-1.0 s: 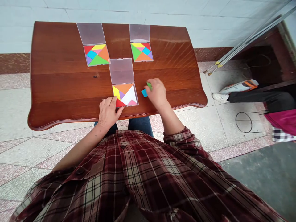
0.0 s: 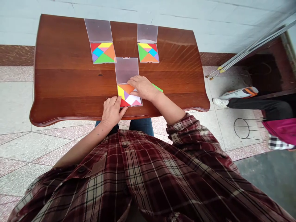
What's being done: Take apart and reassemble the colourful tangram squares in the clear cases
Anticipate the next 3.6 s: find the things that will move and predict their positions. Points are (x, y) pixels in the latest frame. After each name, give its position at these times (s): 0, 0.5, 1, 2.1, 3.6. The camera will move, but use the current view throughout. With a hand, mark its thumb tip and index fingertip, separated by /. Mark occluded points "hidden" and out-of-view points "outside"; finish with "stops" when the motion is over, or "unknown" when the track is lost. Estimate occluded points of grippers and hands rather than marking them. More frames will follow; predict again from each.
clear plastic tangram case: (128, 83) (127, 82) (123, 79) stops
large orange triangle piece: (128, 89) (126, 88) (125, 84) (159, 84) hidden
small pink triangle piece: (136, 103) (136, 103) (136, 103) (136, 103) (153, 84)
left hand: (127, 107)/(121, 98) (126, 107)/(121, 98) (124, 107)/(122, 99) (121, 107)/(122, 106) (121, 106)/(122, 106)
right hand: (130, 93)/(127, 85) (128, 92)/(125, 87) (127, 84)/(124, 83) (163, 82)/(162, 79) (148, 80)/(150, 83)

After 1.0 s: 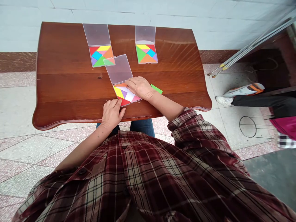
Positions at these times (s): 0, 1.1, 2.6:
large orange triangle piece: (124, 86) (159, 85) hidden
small pink triangle piece: (136, 99) (136, 99) (151, 84)
left hand: (124, 109)/(121, 101) (121, 109)/(122, 108) (120, 108)/(122, 108)
right hand: (126, 86)/(124, 85) (163, 83)/(162, 79) (148, 81)/(149, 84)

